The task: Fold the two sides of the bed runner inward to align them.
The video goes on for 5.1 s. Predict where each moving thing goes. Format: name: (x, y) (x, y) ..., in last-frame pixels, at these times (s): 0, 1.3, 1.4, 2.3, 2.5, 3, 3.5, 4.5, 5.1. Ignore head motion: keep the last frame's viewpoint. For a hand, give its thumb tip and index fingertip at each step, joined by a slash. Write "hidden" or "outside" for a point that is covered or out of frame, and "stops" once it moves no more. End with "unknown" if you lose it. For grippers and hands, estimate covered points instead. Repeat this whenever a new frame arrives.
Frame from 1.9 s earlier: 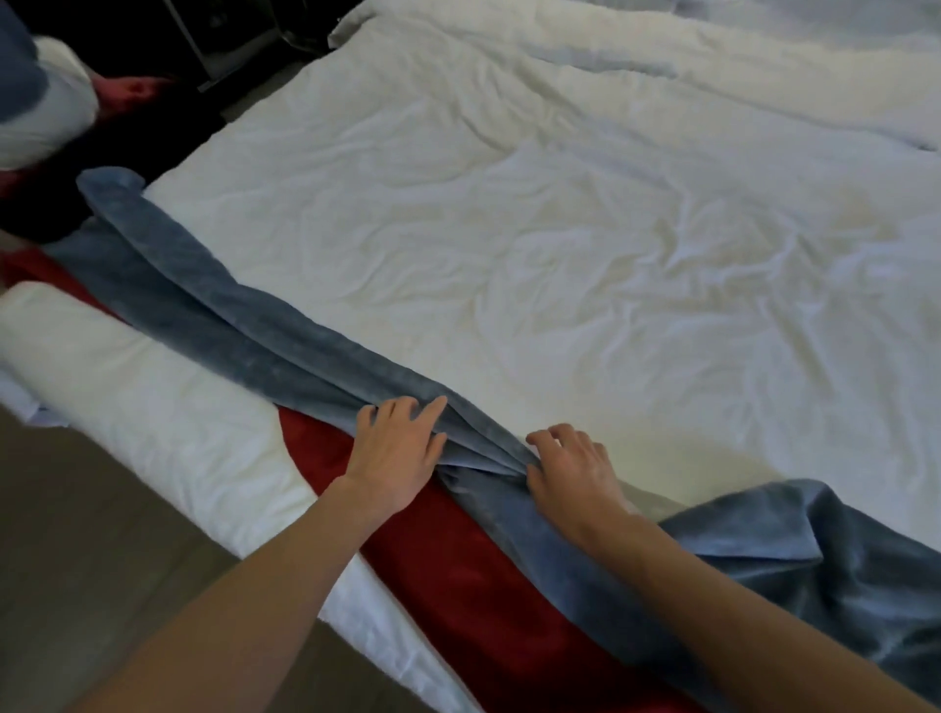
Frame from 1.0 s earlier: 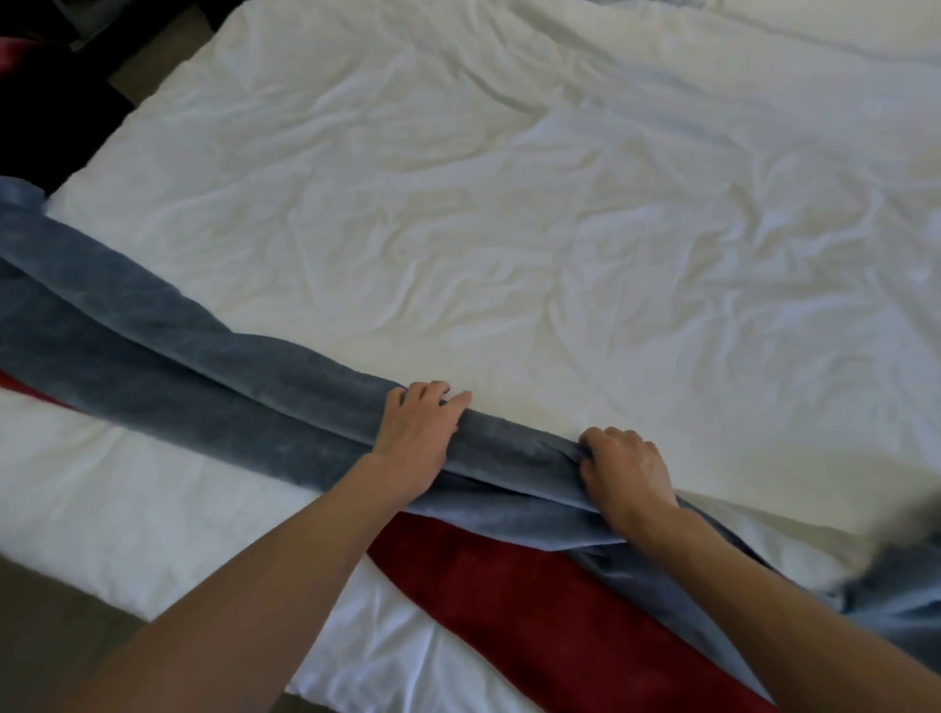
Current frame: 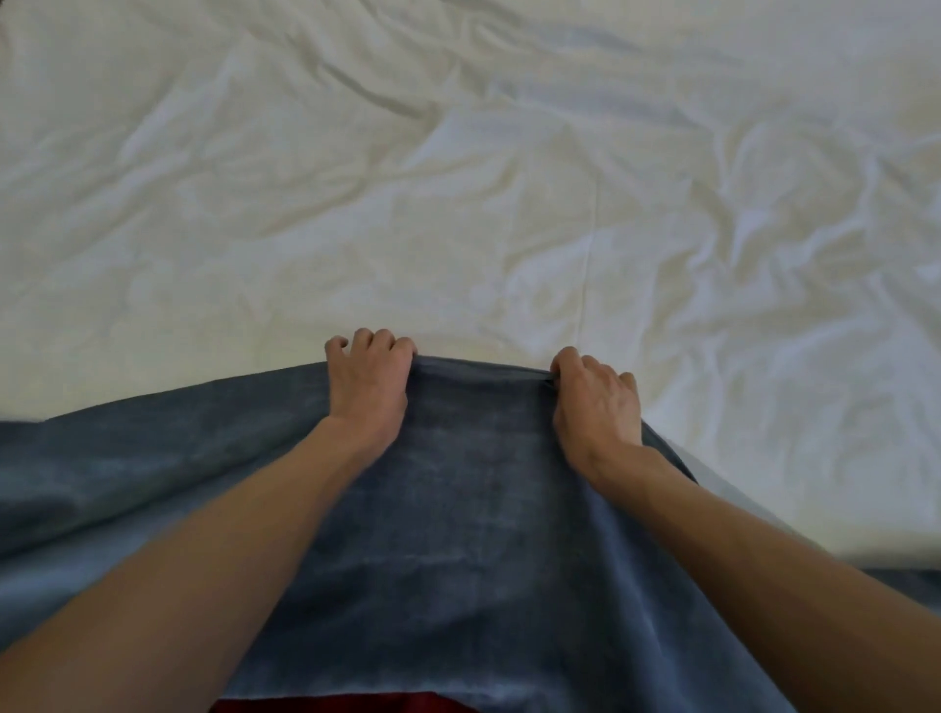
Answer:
blue-gray bed runner with red border: (485, 551) (396, 517) (396, 517) (363, 476) (362, 488) (376, 474) (376, 474) (376, 474) (300, 549)
left hand: (390, 366)/(410, 355) (327, 642)/(318, 561) (277, 678)/(281, 613) outside outside outside outside outside outside
right hand: (579, 387)/(563, 378) (396, 688)/(398, 625) outside/(347, 690) outside outside outside outside outside (33, 467)/(53, 474)

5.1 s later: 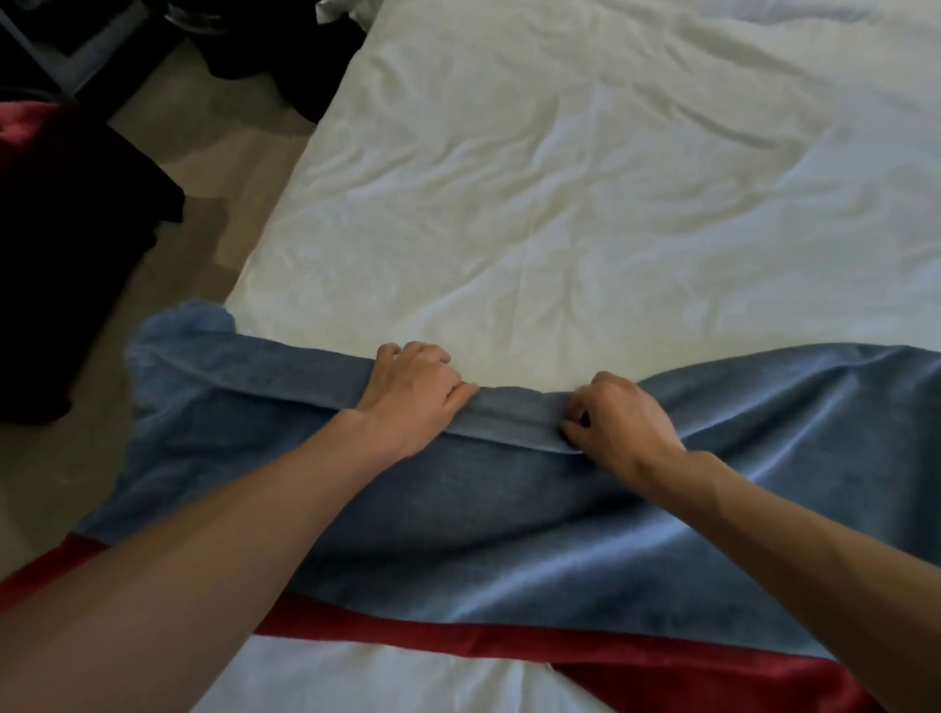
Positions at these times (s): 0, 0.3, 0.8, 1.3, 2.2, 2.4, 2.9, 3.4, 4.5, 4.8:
blue-gray bed runner with red border: (647, 544) (617, 548) (602, 526) (570, 486) (560, 482) (560, 482) (560, 482) (560, 482) (663, 533) (625, 531)
left hand: (472, 379)/(450, 402) (466, 399)/(465, 372) (452, 325)/(451, 325) (441, 261)/(429, 270) (472, 308)/(468, 257) (466, 335)/(461, 278) (446, 472)/(446, 397) (393, 641)/(409, 580) outside outside/(397, 695)
right hand: (566, 416)/(581, 424) (565, 417)/(565, 384) (572, 349)/(576, 348) (549, 296)/(567, 297) (503, 319)/(529, 276) (509, 352)/(532, 310) (537, 459)/(554, 410) (520, 630)/(553, 610) outside outside

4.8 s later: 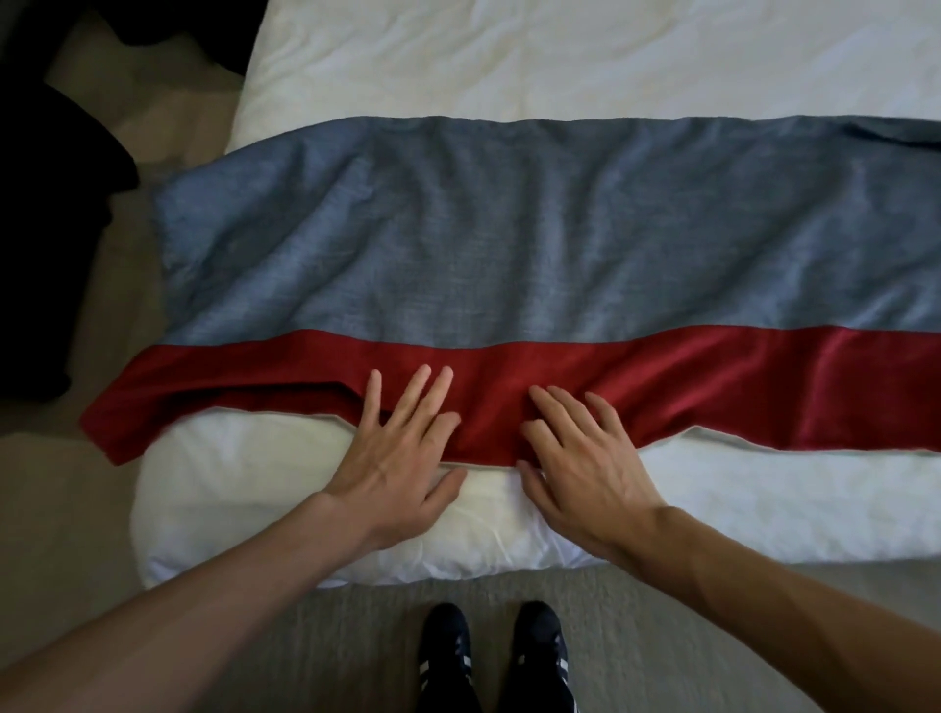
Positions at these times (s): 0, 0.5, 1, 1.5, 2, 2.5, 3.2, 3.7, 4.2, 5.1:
blue-gray bed runner with red border: (617, 287) (617, 287) (510, 294) (492, 286) (483, 284) (524, 290) (524, 290) (489, 343) (462, 352) (475, 352)
left hand: (460, 463)/(446, 421) (334, 453)/(322, 402) (150, 432)/(157, 419) (127, 465)/(125, 463) (90, 493)/(92, 503) (155, 458)/(178, 394) (159, 261)/(140, 212) (191, 164)/(195, 188) (154, 139)/(138, 137) (219, 143)/(209, 140)
right hand: (524, 463)/(534, 439) (432, 472)/(432, 402) (306, 436)/(288, 390) (264, 432)/(257, 425) (236, 481)/(231, 474) (188, 446)/(203, 383) (200, 230)/(208, 190) (185, 173)/(213, 186) (209, 158)/(224, 139) (265, 153)/(273, 150)

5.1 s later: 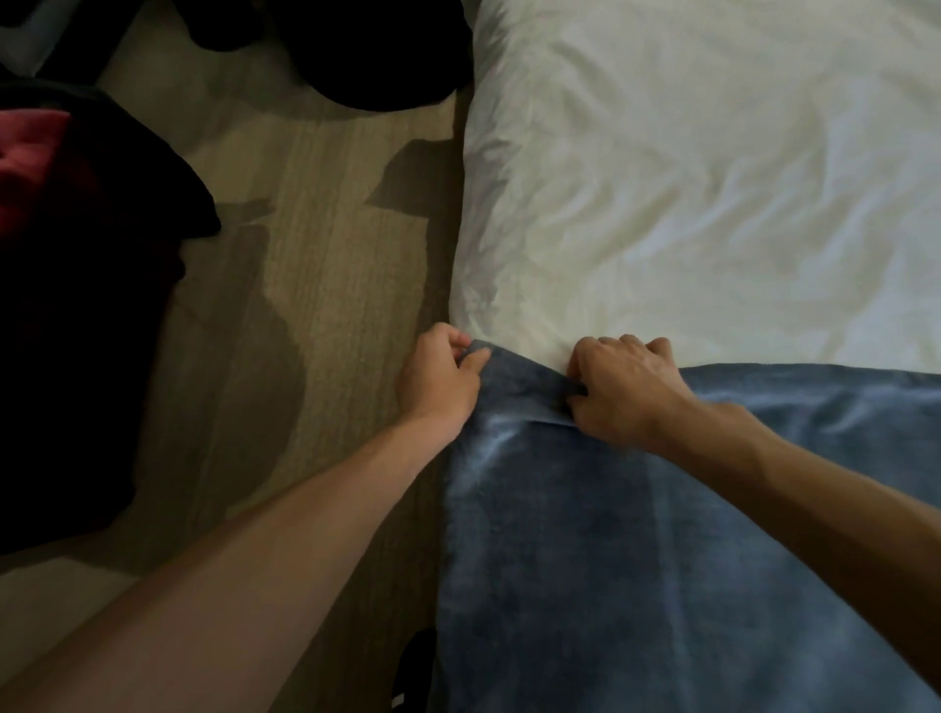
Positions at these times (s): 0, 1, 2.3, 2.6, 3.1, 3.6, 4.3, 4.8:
blue-gray bed runner with red border: (706, 573) outside outside outside outside outside outside (916, 461)
left hand: (483, 344)/(471, 341) (538, 396)/(505, 338) outside outside outside outside outside outside
right hand: (573, 389)/(579, 379) (546, 369)/(569, 306) outside/(650, 683) outside outside outside outside outside

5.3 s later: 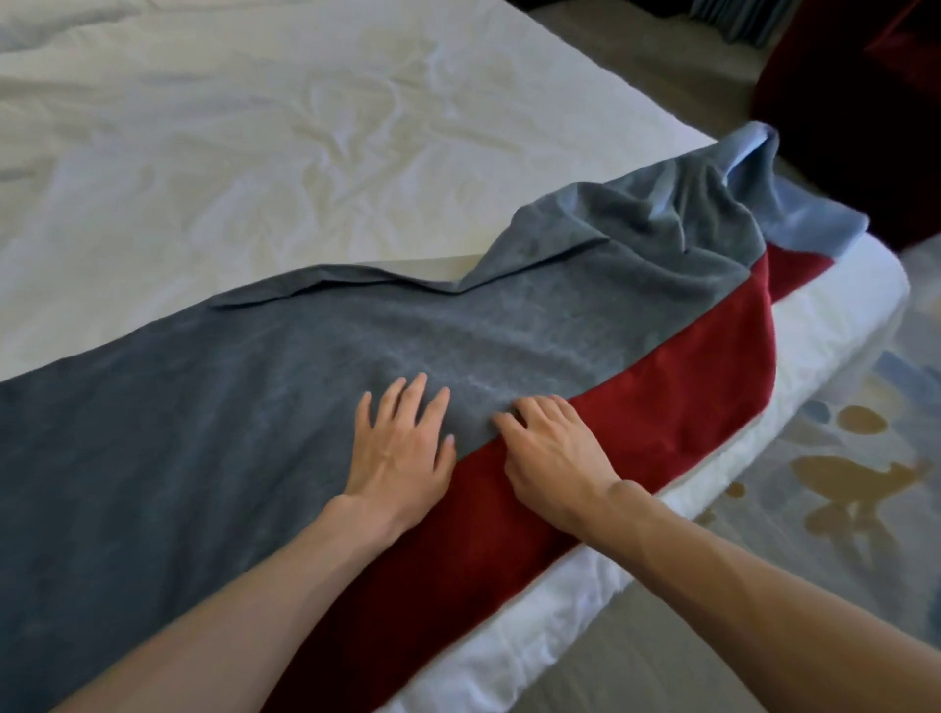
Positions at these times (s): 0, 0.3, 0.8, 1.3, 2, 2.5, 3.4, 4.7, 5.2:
blue-gray bed runner with red border: (397, 382) (397, 382) (470, 434) (478, 387) (520, 311) (520, 311) (520, 311) (669, 216) (685, 202)
left hand: (447, 435)/(439, 386) (455, 341)/(457, 301) (470, 278)/(457, 268) (443, 219)/(450, 206) (506, 241)/(483, 215) (655, 198)/(629, 167) (710, 153)/(675, 141) (628, 137)/(623, 110) (667, 139)/(635, 122)
right hand: (510, 451)/(502, 426) (519, 346)/(502, 319) (523, 238)/(501, 220) (513, 183)/(492, 168) (510, 203)/(512, 173) (651, 141)/(645, 145) (736, 140)/(721, 135) (690, 93)/(709, 78) (679, 105)/(676, 102)

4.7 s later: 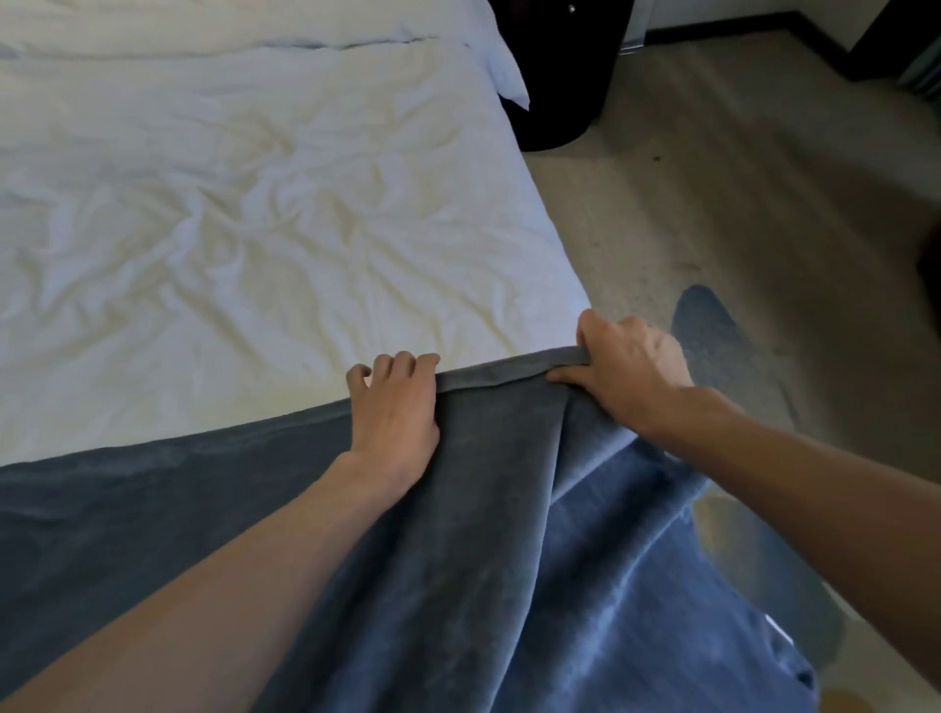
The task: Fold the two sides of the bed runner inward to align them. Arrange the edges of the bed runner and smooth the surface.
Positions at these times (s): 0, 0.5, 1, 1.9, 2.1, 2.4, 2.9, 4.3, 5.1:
blue-gray bed runner with red border: (426, 559) (424, 572) (328, 622) (328, 622) outside outside outside outside (689, 663)
left hand: (409, 404)/(431, 350) (473, 428)/(454, 370) (520, 538)/(495, 459) outside outside outside outside outside outside/(909, 629)
right hand: (545, 363)/(593, 344) (535, 366)/(558, 345) (543, 512)/(553, 479) outside outside outside outside (938, 633)/outside (930, 540)/(928, 538)

